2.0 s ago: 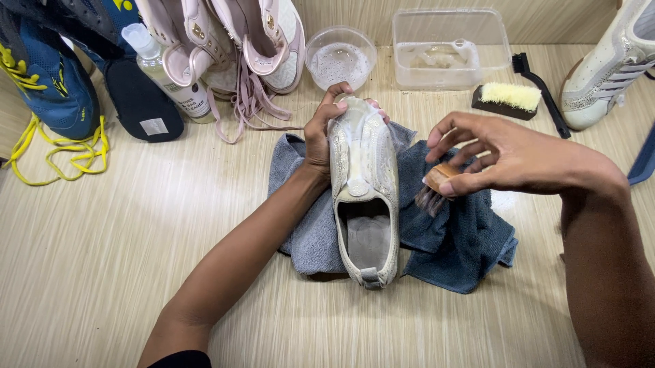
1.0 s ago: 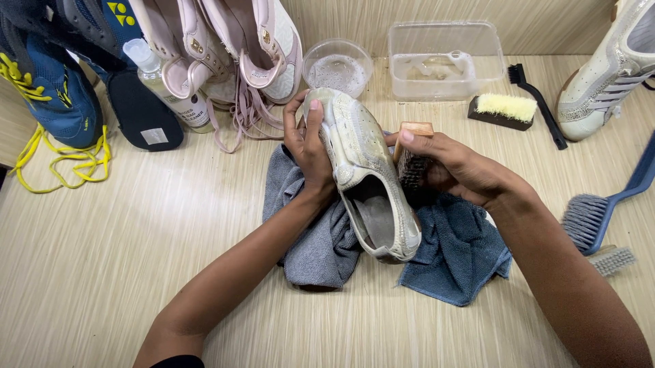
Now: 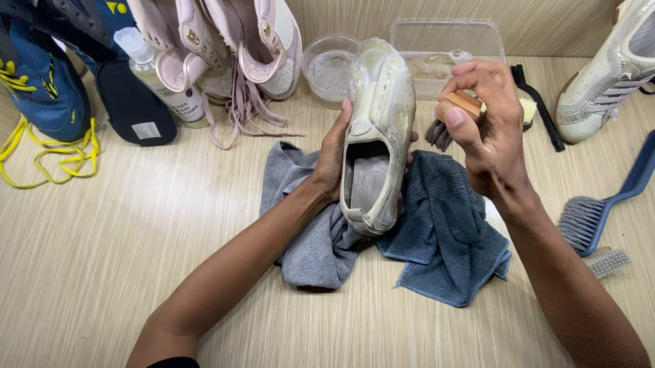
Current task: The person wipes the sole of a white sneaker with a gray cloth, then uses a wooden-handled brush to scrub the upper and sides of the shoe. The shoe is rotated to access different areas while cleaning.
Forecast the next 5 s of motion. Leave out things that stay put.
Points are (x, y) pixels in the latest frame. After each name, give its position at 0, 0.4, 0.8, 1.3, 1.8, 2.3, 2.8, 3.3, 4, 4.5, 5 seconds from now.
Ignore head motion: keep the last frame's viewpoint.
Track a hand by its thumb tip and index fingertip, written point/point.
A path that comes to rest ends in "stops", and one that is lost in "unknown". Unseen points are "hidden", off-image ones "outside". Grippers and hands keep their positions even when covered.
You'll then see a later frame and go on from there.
white laceless sneaker: (377, 135) (370, 137) (381, 143) (383, 144) (389, 147) (387, 146) (388, 145) (394, 143) (396, 147) stops
wooden shoe brush with dark bristles: (454, 114) (417, 131) (405, 170) (425, 120) (417, 177) (452, 39) (442, 32) (458, 32) (423, 84) (412, 160) (420, 154)
left hand: (348, 99)/(407, 120) (344, 99)/(388, 99) (362, 104)/(397, 123) (362, 107)/(404, 115) (370, 112)/(415, 130) (352, 111)/(386, 105) (353, 111)/(389, 110) (372, 118)/(391, 101) (381, 122)/(409, 116) (395, 136)/(402, 96) (397, 133)/(401, 91)
right hand: (452, 116)/(435, 102) (389, 161)/(394, 116) (408, 216)/(394, 158) (406, 175)/(416, 116) (423, 243)/(396, 169) (414, 51)/(467, 24) (405, 51)/(459, 19) (416, 49)/(467, 9) (404, 134)/(412, 65) (417, 213)/(400, 154) (404, 198)/(415, 142)

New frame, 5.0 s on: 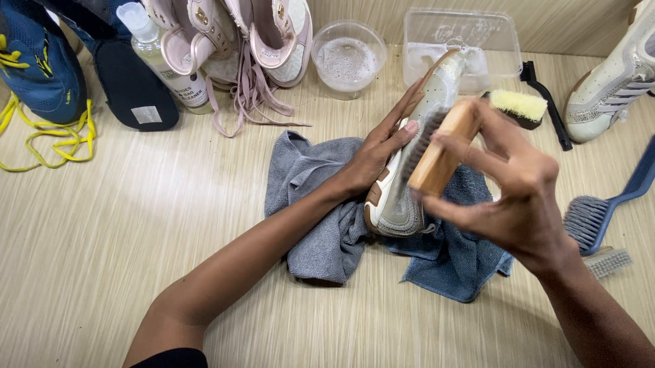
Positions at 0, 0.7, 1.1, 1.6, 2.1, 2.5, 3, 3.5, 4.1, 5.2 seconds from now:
white laceless sneaker: (411, 145) (415, 148) (413, 158) (415, 143) (402, 139) (399, 139) (385, 131) (379, 118) (346, 109) (370, 101)
wooden shoe brush with dark bristles: (441, 149) (446, 138) (458, 91) (422, 136) (446, 139) (440, 164) (433, 140) (425, 142) (435, 207) (500, 221)
left hand: (415, 126)/(420, 83) (414, 129)/(427, 91) (409, 126)/(422, 99) (398, 128)/(408, 99) (392, 119)/(405, 95) (383, 112)/(414, 111) (364, 97)/(420, 124) (353, 103)/(410, 126) (319, 110)/(349, 99) (404, 138)/(337, 92)
right hand: (421, 193)/(438, 136) (420, 180)/(445, 125) (420, 126)/(450, 70) (404, 186)/(405, 131) (451, 190)/(438, 118) (452, 218)/(424, 146) (430, 192)/(439, 105) (400, 189)/(440, 98) (450, 255)/(413, 166) (517, 207)/(506, 173)

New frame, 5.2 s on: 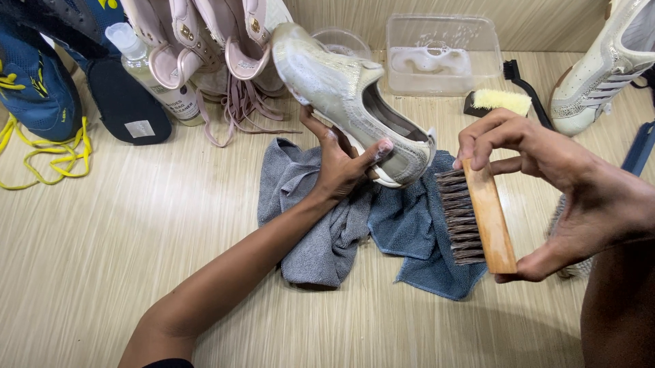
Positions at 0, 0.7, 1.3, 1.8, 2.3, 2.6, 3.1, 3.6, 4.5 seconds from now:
white laceless sneaker: (350, 106) (346, 106) (374, 109) (384, 121) (401, 140) (402, 143) (405, 148) (411, 142) (405, 136)
wooden shoe brush with dark bristles: (481, 215) (453, 112) (470, 190) (443, 142) (451, 130) (460, 107) (464, 125) (484, 84) (453, 92)
left hand: (386, 139)/(318, 99) (375, 130)/(323, 103) (378, 148)/(355, 98) (364, 157)/(393, 144) (382, 173)/(398, 132) (384, 174)/(392, 126) (386, 181)/(400, 131) (386, 164)/(392, 119) (394, 156)/(409, 124)
right hand: (496, 199)/(482, 167) (428, 167)/(490, 102) (496, 242)/(512, 166) (441, 197)/(478, 138) (440, 188)/(477, 115) (445, 164)/(494, 95) (484, 180)/(520, 110) (461, 133)/(528, 80) (433, 143)/(495, 101)

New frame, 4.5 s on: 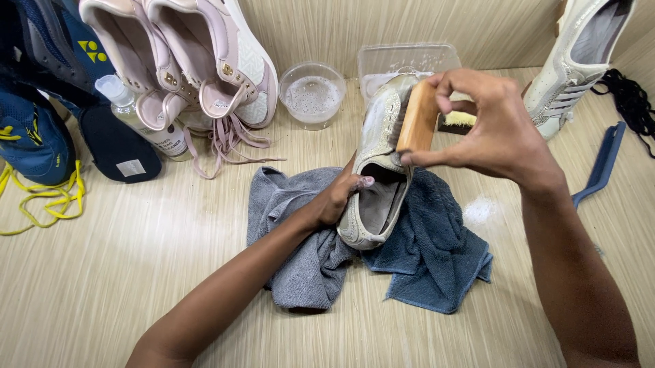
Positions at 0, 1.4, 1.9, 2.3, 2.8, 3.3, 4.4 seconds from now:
white laceless sneaker: (383, 158) (375, 146) (364, 136) (363, 137) (368, 140) (360, 143) (372, 150)
wooden shoe brush with dark bristles: (417, 119) (474, 57) (404, 65) (413, 51) (427, 47) (379, 185) (398, 173)
left hand: (372, 178)/(386, 147) (344, 148)/(379, 144) (335, 142)/(371, 136) (335, 141)/(370, 134) (336, 159)/(383, 160) (332, 154)/(351, 146) (354, 157)/(371, 157)
right hand: (404, 165)/(454, 124) (447, 69)/(510, 50) (384, 68)/(428, 57) (385, 55)/(436, 37) (392, 53)/(450, 39) (395, 236)/(412, 171) (408, 211)/(431, 169)

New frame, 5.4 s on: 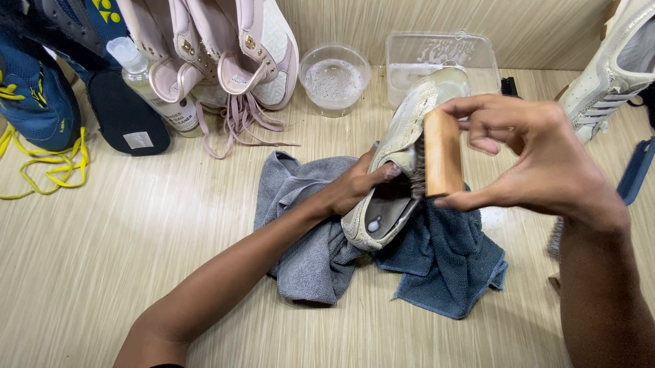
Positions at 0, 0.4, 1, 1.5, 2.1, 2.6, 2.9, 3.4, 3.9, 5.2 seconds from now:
white laceless sneaker: (402, 156) (412, 165) (411, 163) (413, 166) (412, 178) (423, 171) (409, 159) (399, 148) (388, 142) (427, 151)
wooden shoe brush with dark bristles: (439, 154) (477, 106) (483, 106) (471, 113) (451, 144) (395, 260) (398, 221) (368, 238) (425, 162) (432, 191)
left hand: (395, 168)/(404, 144) (378, 156)/(416, 148) (384, 158)/(410, 163) (405, 163)/(416, 129) (413, 173)/(425, 130) (415, 168)/(423, 129) (400, 146)/(414, 141) (384, 137)/(382, 143) (333, 168)/(382, 108) (407, 231)/(405, 172)
right hand: (443, 208)/(504, 163) (454, 148)/(521, 117) (474, 148)/(489, 83) (434, 146)/(471, 108) (428, 179)/(448, 118) (384, 315)/(383, 246) (381, 261)/(388, 221) (368, 273)/(352, 239) (392, 205)/(418, 157) (413, 237)/(442, 157)

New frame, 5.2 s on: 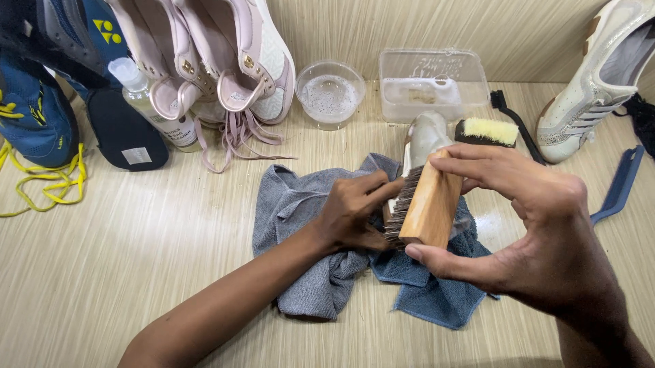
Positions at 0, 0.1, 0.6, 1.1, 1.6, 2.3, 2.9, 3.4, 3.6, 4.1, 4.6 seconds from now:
white laceless sneaker: (422, 164) (428, 177) (432, 186) (435, 195) (438, 195) (433, 199) (437, 208) (435, 194) (444, 191) (441, 177) (404, 170)
wooden shoe brush with dark bristles: (428, 204) (451, 188) (487, 157) (459, 176) (464, 125) (445, 178) (442, 177) (454, 194) (471, 140) (435, 243) (489, 132)
left hand: (404, 242)/(401, 184) (408, 231)/(424, 185) (411, 242)/(429, 192) (399, 246)/(429, 213) (394, 247)/(431, 214) (387, 250)/(424, 222) (408, 240)/(436, 233) (401, 238)/(428, 239) (405, 237)/(437, 226) (398, 240)/(432, 188) (411, 220)/(369, 171)
right hand: (410, 250)/(437, 172) (427, 226)/(452, 157) (456, 192)/(487, 122) (458, 215)/(468, 152) (447, 153)/(504, 131) (432, 211)/(470, 182) (444, 205)/(491, 168) (454, 233)/(507, 195) (447, 170)/(496, 166) (426, 287)/(479, 241) (456, 160)/(531, 140)

